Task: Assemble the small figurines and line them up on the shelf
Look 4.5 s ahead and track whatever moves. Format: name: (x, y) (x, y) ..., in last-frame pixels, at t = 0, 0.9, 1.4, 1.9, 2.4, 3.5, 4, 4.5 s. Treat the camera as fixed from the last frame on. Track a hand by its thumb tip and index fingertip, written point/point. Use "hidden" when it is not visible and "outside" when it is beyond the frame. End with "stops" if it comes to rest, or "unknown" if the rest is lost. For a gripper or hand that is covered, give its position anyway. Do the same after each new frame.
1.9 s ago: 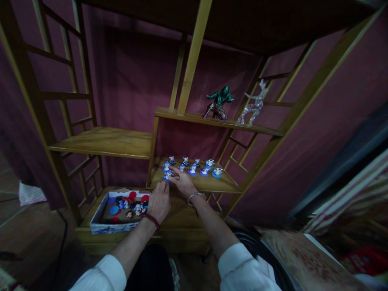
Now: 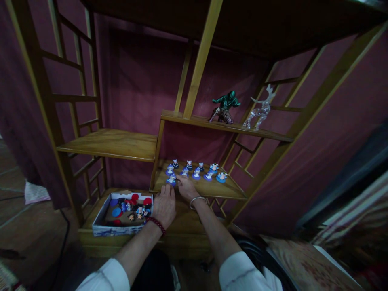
left hand: (170, 202)/(172, 189) (170, 204)/(174, 188) (169, 202)/(173, 189) (169, 202)/(173, 190) (169, 202)/(173, 189) (167, 219)/(171, 212) (150, 225)/(155, 219) (135, 223)/(138, 223)
right hand: (181, 183)/(173, 180) (184, 185)/(175, 178) (188, 186)/(179, 180) (188, 185)/(179, 181) (185, 187)/(176, 182) (175, 198)/(172, 194) (155, 215)/(150, 210) (144, 219)/(138, 216)

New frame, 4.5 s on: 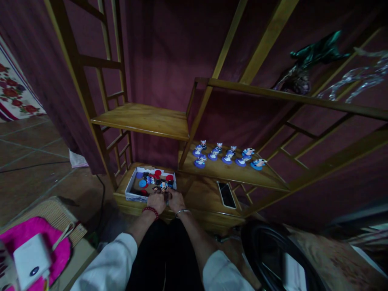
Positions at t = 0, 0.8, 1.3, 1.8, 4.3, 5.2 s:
left hand: (163, 197)/(164, 197) (152, 192)/(150, 190) unknown

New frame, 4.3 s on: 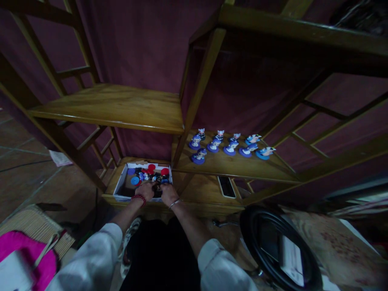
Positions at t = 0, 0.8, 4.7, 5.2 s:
left hand: (153, 190)/(157, 184) (148, 188)/(151, 180) (148, 177)/(146, 178) unknown
right hand: (164, 193)/(159, 191) (163, 192)/(157, 186) (156, 191)/(155, 193) (156, 191)/(154, 191)

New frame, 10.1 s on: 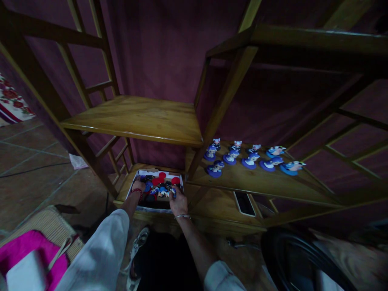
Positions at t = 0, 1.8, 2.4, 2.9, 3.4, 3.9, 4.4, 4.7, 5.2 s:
small white and purple duck figurine: (173, 192) (173, 192) (172, 194) (170, 196) (171, 201) (172, 204) (182, 212) (195, 218) (202, 225)
round purple figurine base: hidden hidden (148, 185) (154, 194) (159, 204) (161, 208) (172, 214) (185, 225) (189, 229)
right hand: (172, 192)/(171, 186) (172, 193)/(171, 188) (172, 195)/(172, 187) (171, 199)/(170, 188) (170, 205)/(170, 192) (173, 211)/(171, 195) (184, 219)/(182, 198) (198, 226)/(196, 204) (204, 234)/(200, 210)

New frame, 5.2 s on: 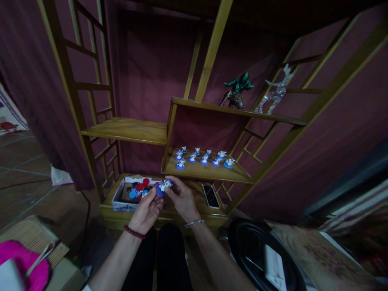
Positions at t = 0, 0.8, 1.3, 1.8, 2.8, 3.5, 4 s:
small white and purple duck figurine: (166, 185) (162, 186) (157, 187) (157, 188) (160, 191) (171, 186) (170, 188)
round purple figurine base: (160, 191) (157, 192) (155, 193) (156, 195) (158, 197) (170, 194) (168, 195)
left hand: (157, 189)/(159, 187) (154, 189)/(156, 190) (151, 189)/(153, 192) (150, 190)/(155, 192) (153, 194)/(159, 196) (165, 192)/(167, 194) (163, 197)/(165, 194)
right hand: (167, 189)/(166, 178) (164, 189)/(160, 179) (160, 190)/(154, 181) (160, 191)/(153, 183) (163, 193)/(156, 184) (174, 192)/(167, 179) (172, 192)/(166, 183)

